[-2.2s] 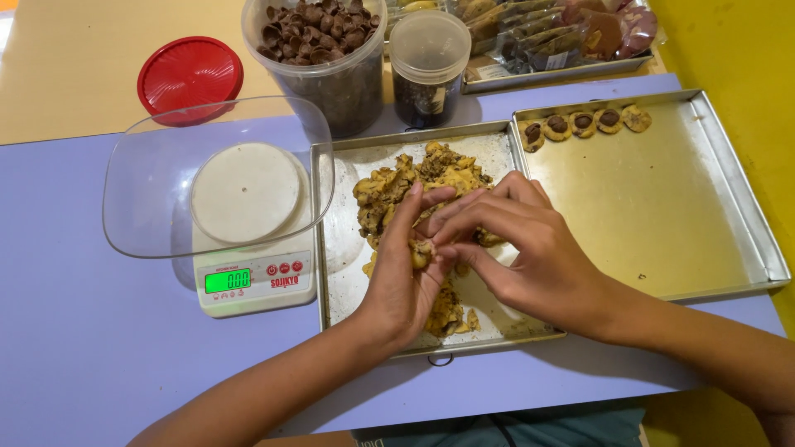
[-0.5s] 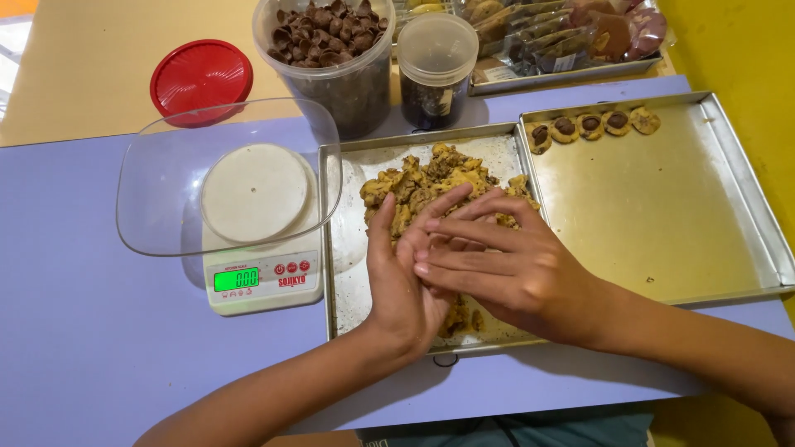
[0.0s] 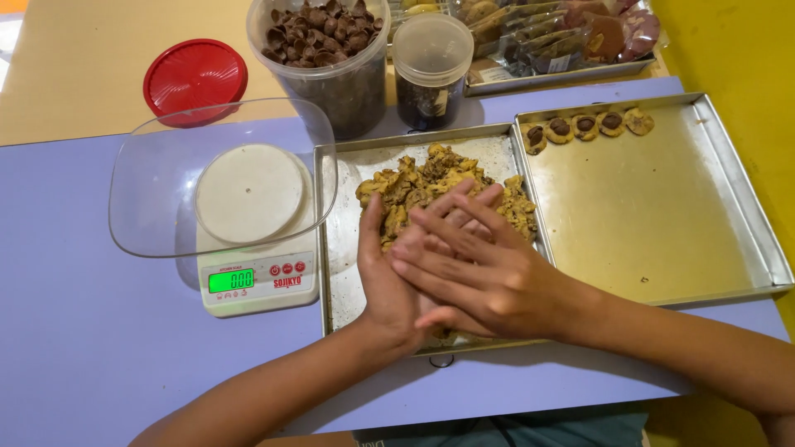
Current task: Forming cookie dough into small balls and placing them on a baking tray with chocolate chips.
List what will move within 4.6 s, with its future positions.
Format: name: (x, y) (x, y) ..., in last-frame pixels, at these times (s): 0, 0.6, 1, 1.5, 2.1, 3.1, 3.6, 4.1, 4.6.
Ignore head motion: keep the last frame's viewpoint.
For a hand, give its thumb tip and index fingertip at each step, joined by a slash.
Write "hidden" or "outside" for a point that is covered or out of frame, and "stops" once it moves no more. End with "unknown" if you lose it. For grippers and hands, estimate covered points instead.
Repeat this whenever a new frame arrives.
small cookie dough ball: hidden hidden (447, 250) (426, 253) (421, 257) (422, 261) (268, 185) (256, 178) (254, 182)
left hand: (373, 193)/(471, 181) (381, 193)/(499, 197) (369, 187)/(485, 183) (366, 182)/(478, 177) (385, 185)/(477, 184) (361, 185)/(459, 170) (459, 262)/(483, 284) (479, 361)/(488, 364) (501, 426)/(493, 401)
right hand: (416, 319)/(401, 261) (448, 336)/(416, 254) (492, 312)/(434, 266) (441, 318)/(409, 266) (432, 296)/(418, 243) (421, 278)/(413, 249) (274, 199)/(248, 180) (253, 183)/(230, 171) (242, 181)/(232, 162)

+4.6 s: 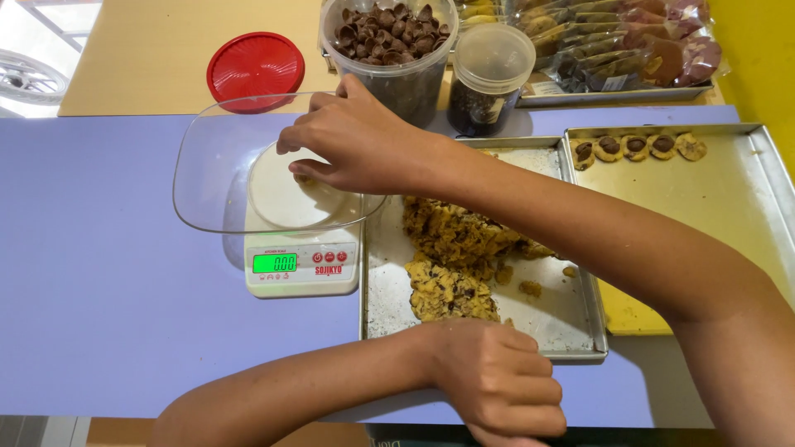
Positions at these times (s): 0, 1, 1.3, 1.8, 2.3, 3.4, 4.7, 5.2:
small cookie dough ball: (304, 175) (303, 173) (301, 173) (342, 154) hidden hidden (737, 106) (722, 145)
left hand: (544, 437)/(532, 412) (537, 446)/(529, 413) (543, 446)/(531, 410) (481, 254)/(493, 274) (433, 196)/(479, 215) (425, 239)/(418, 182) (425, 220)/(507, 226) (444, 243)/(514, 245)
right hand: (295, 173)/(286, 153) (300, 184)/(290, 168) (305, 174)/(303, 173) (343, 184)/(341, 152) (452, 261)/(457, 227) (416, 273)/(459, 274) (744, 92)/(752, 86) (728, 132)/(745, 134)

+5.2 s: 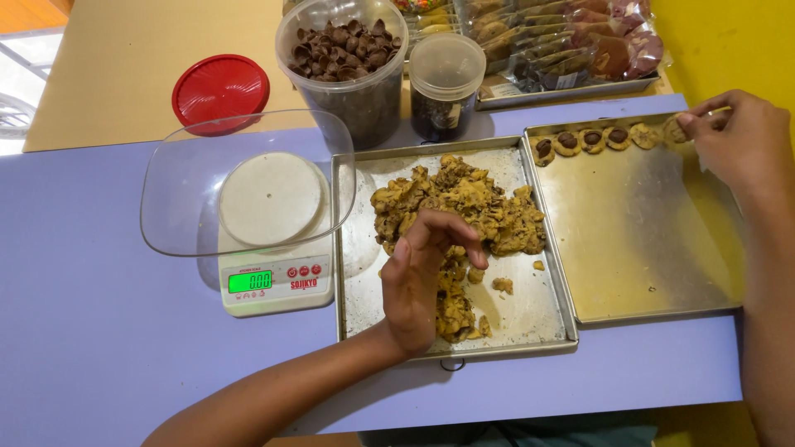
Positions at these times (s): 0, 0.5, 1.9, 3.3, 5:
left hand: (401, 245)/(471, 241) (408, 254)/(472, 251) (419, 265)/(469, 246) (421, 249)/(462, 262) (420, 253)/(468, 272)
right hand: (679, 117)/(695, 117) (685, 130)/(678, 121) (703, 148)/(686, 142) (430, 30)/(424, 27) unknown

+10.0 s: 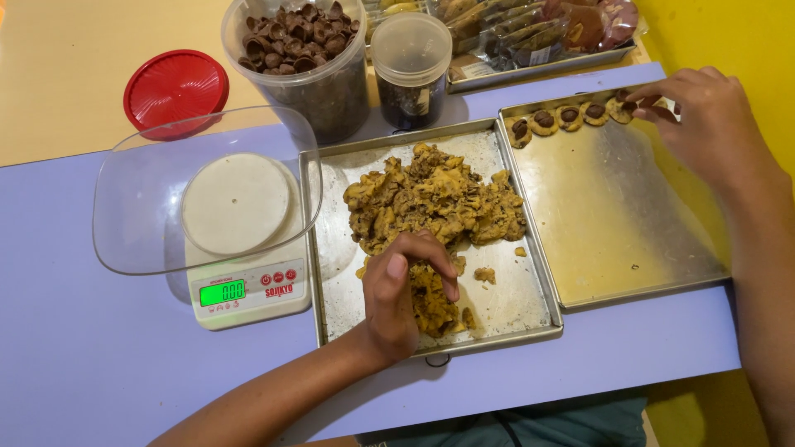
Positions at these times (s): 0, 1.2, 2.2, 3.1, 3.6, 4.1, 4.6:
right hand: (643, 114)/(634, 97) (624, 112)/(630, 98) (637, 114)/(635, 99) (635, 111)/(627, 94) (644, 98)/(632, 88) (625, 100)/(625, 93) (621, 106)/(617, 89)

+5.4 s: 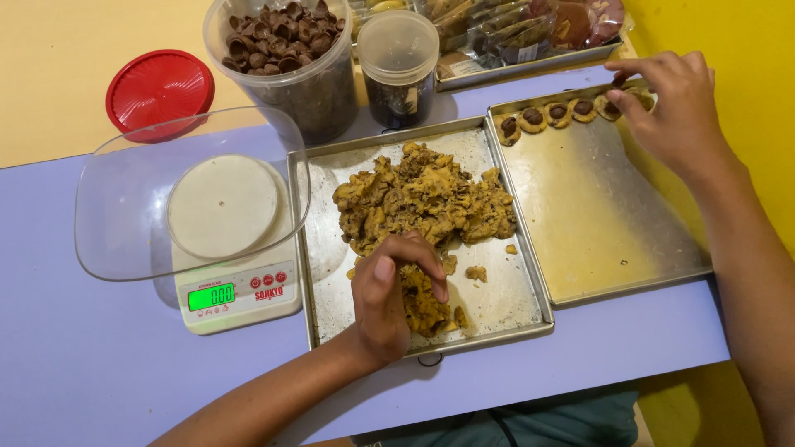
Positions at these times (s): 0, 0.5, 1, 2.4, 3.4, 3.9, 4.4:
left hand: (389, 261)/(439, 275) (391, 261)/(438, 275) (391, 261)/(440, 275) (362, 263)/(422, 262) (301, 193)/(351, 193) (316, 191)/(362, 194) (368, 203)/(401, 190)
right hand: (608, 99)/(611, 75) (610, 94)/(614, 78) (603, 105)/(607, 90) (626, 102)/(618, 80) (496, 220)/(474, 182) (492, 203)/(494, 198) (454, 220)/(458, 205)

